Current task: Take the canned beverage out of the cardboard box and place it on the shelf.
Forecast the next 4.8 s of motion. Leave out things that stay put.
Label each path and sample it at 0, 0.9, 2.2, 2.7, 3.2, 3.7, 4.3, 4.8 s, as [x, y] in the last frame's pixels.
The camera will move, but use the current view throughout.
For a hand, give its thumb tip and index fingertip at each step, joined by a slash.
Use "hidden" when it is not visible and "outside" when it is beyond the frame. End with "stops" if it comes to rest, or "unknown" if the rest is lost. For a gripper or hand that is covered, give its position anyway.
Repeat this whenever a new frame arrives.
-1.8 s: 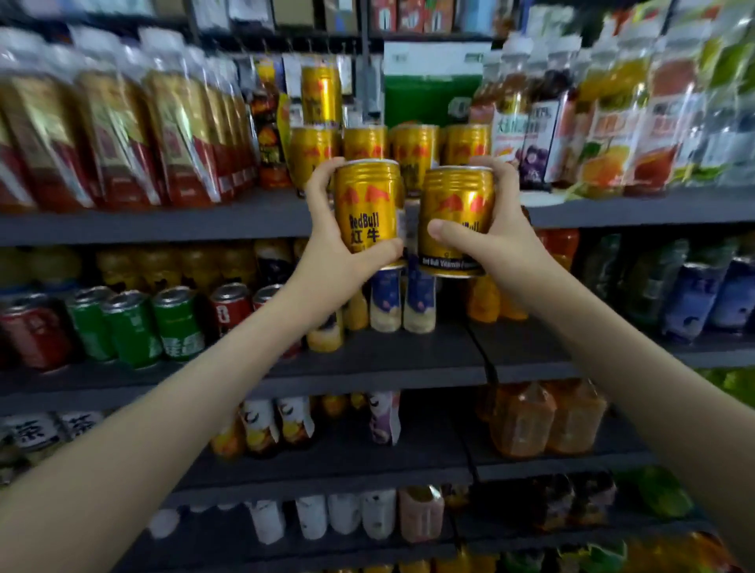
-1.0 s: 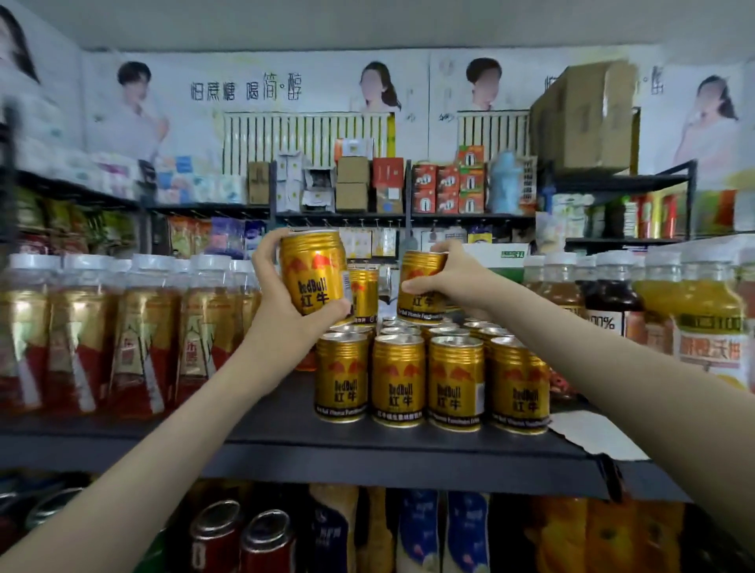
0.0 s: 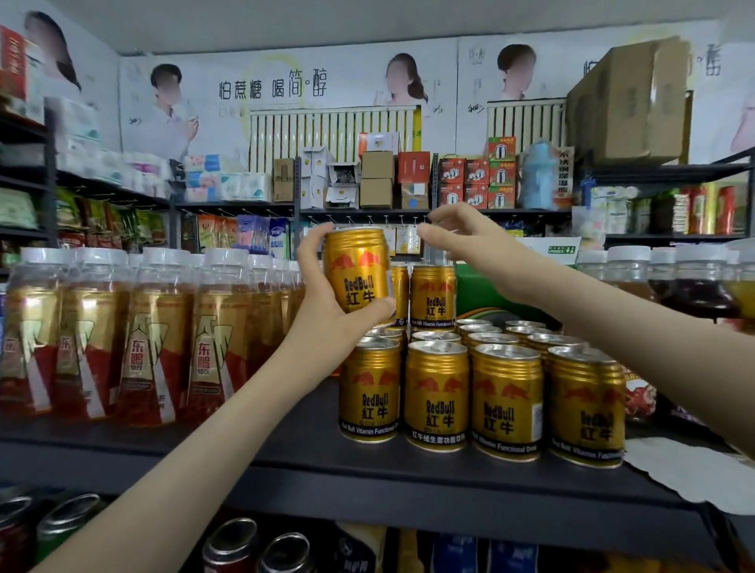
gold Red Bull can: [359, 274] [483, 297] stops
left hand: [392, 303]/[343, 225] [422, 367]/[418, 341] [482, 506]/[461, 434] unknown
right hand: [413, 229]/[425, 215] [468, 299]/[471, 288] [580, 513]/[573, 443] unknown

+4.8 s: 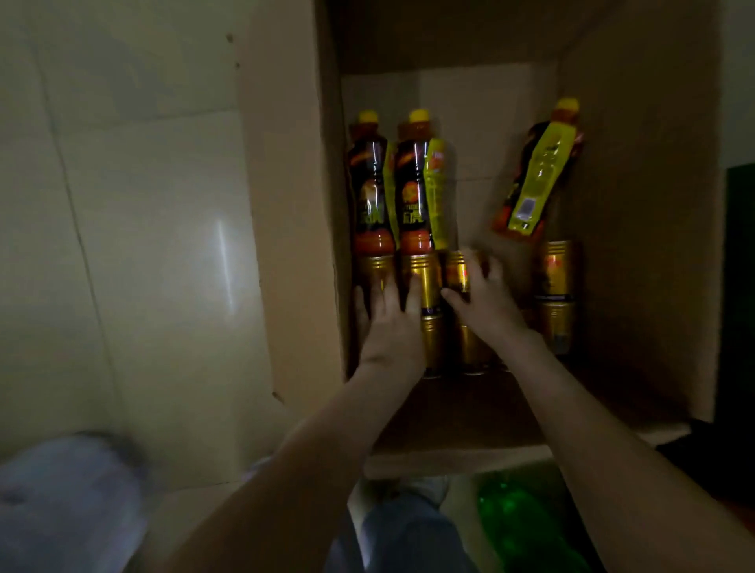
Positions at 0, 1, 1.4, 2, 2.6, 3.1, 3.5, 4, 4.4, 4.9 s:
gold Red Bull can: [459, 274] [357, 259] [262, 256] hidden hidden hidden hidden hidden hidden hidden
left hand: [418, 338]/[412, 266] [401, 290]/[336, 181] [287, 278]/[221, 197] unknown
right hand: [447, 288]/[462, 242] [451, 263]/[458, 240] [406, 283]/[427, 266] unknown

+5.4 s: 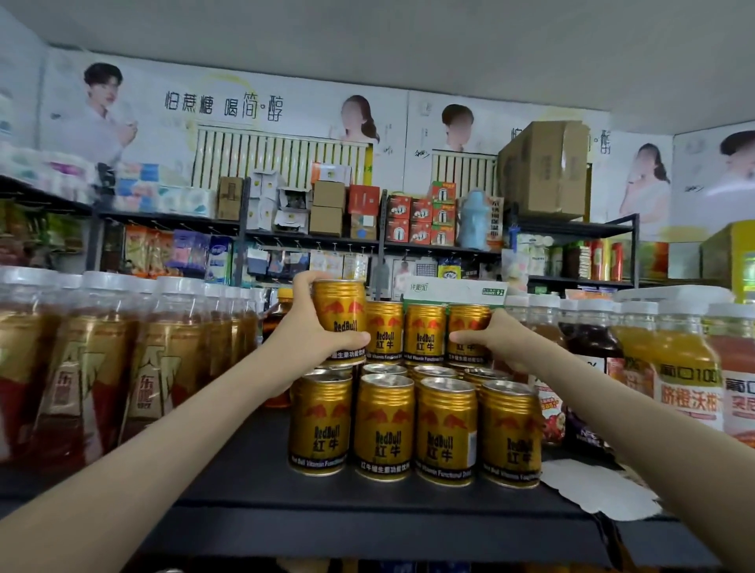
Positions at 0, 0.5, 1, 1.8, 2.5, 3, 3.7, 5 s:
gold Red Bull can: [340, 320] [334, 322] [333, 316] [347, 331] [335, 330] stops
left hand: [369, 333]/[332, 272] [362, 336]/[327, 279] [357, 334]/[325, 277] [356, 344]/[349, 292] [340, 353]/[325, 282] [315, 366]/[301, 317] unknown
right hand: [449, 341]/[465, 325] [445, 339]/[473, 324] [449, 317]/[473, 279] [370, 431]/[339, 366] [376, 441]/[349, 361] [377, 432]/[371, 356] unknown

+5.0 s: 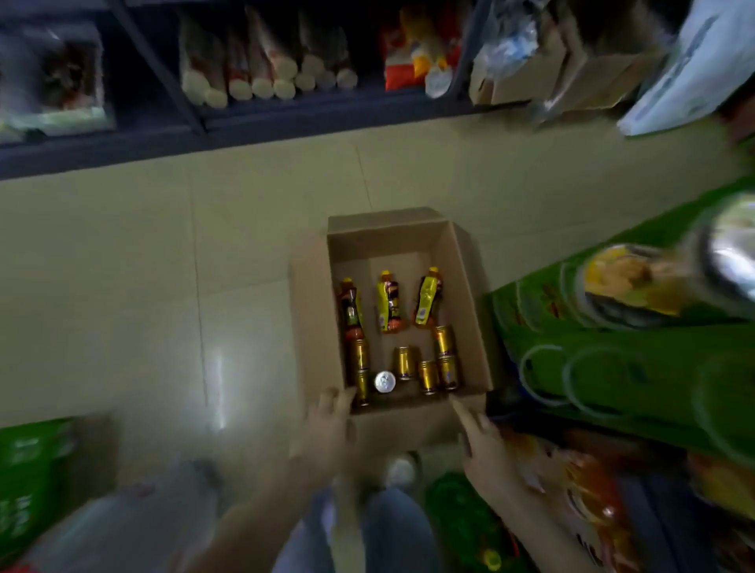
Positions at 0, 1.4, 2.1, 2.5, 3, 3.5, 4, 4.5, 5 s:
gold Red Bull can: [405, 363] [379, 334] [358, 293] [630, 361] hidden hidden hidden hidden hidden
gold Red Bull can: [385, 382] [385, 382] [414, 331] outside hidden hidden hidden hidden hidden
left hand: [351, 419]/[354, 381] [389, 340]/[376, 330] [374, 301]/[358, 285] outside/[610, 301] unknown
right hand: [462, 439]/[454, 390] [390, 396]/[387, 350] [405, 356]/[426, 314] unknown

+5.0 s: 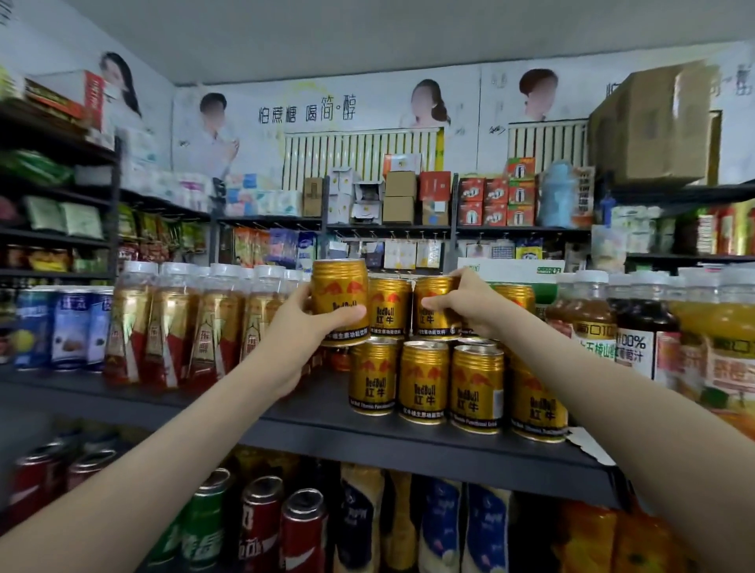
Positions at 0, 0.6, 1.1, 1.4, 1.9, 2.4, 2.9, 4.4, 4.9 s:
gold Red Bull can: [340, 301] [344, 306] [407, 301] [466, 299] [475, 311] stops
left hand: [367, 308]/[344, 278] [369, 314]/[350, 290] [432, 317]/[412, 284] [451, 361]/[435, 291] [434, 379]/[435, 346] [434, 380]/[434, 348] [411, 431]/[418, 396] outside outside
right hand: [421, 307]/[440, 281] [419, 308]/[434, 284] [394, 303]/[394, 286] [449, 296]/[459, 289] [456, 313]/[472, 301] [468, 340]/[461, 275] [424, 398]/[432, 351] outside outside

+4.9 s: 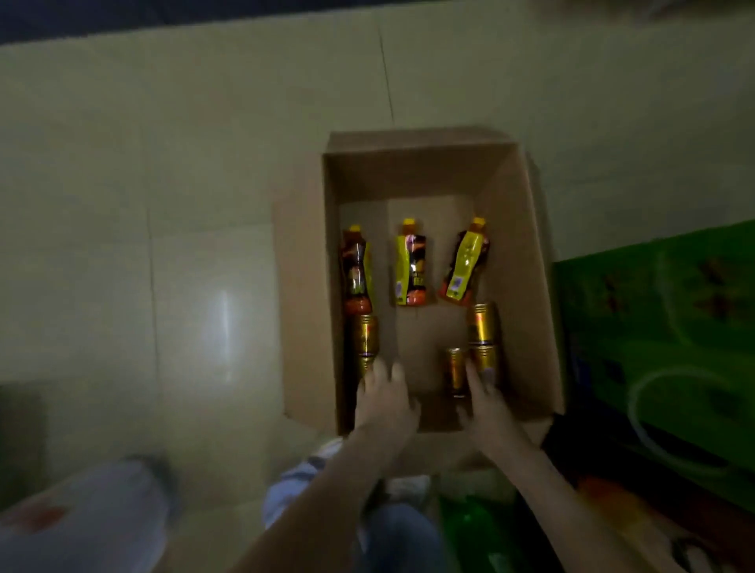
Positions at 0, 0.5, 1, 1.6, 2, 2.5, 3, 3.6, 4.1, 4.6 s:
gold Red Bull can: [366, 334] [366, 334] [391, 325] hidden hidden hidden hidden hidden hidden hidden
gold Red Bull can: [455, 371] [455, 371] [431, 347] [588, 374] hidden hidden hidden hidden hidden hidden
left hand: [414, 394]/[396, 351] [397, 365]/[382, 322] [410, 348]/[406, 306] unknown
right hand: [459, 402]/[473, 352] [438, 382]/[431, 333] [417, 362]/[437, 323] unknown

